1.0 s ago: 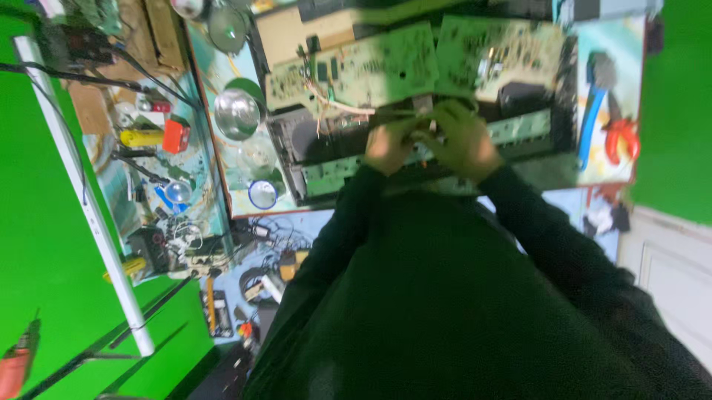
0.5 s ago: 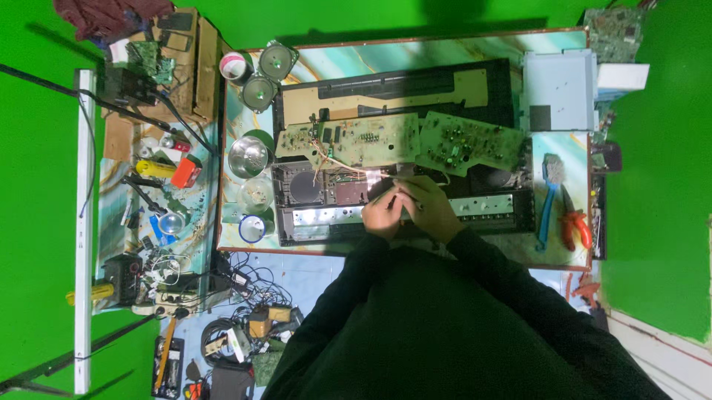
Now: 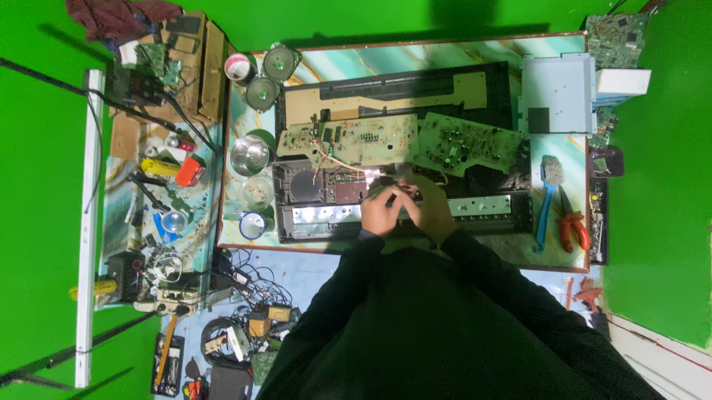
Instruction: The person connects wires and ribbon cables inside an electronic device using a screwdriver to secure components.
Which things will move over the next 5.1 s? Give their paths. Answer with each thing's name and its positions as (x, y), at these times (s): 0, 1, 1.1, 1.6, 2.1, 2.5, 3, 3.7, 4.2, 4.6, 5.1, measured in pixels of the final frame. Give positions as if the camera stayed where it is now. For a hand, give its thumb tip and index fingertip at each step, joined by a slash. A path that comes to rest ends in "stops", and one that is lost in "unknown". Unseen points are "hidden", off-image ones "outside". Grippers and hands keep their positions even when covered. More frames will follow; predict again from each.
white and orange wire bundle with connector: (365, 171) (362, 174) (360, 174) (359, 174) (353, 173) (348, 174) stops
left hand: (400, 198)/(398, 191) (401, 198)/(400, 187) (401, 195)/(399, 185) (401, 196)/(400, 185) (396, 192)/(395, 185) (393, 194)/(393, 184) (399, 193)/(403, 179) (399, 190)/(404, 178) (399, 197)/(405, 192) stops

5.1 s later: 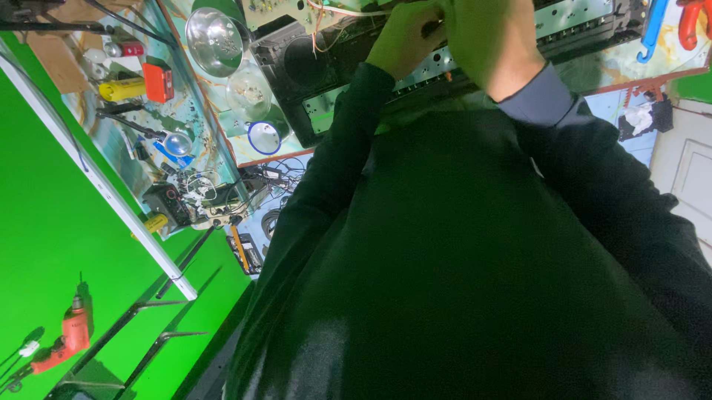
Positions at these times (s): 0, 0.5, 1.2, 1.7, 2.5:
left hand: (445, 29)/(450, 14) (443, 26)/(446, 16) (439, 27)/(439, 20) (441, 31)/(446, 21) (424, 46)/(425, 35)
right hand: (447, 13)/(447, 8) (451, 20)/(447, 18) (473, 36)/(474, 28) (456, 39)/(455, 30) (451, 62)/(459, 53)

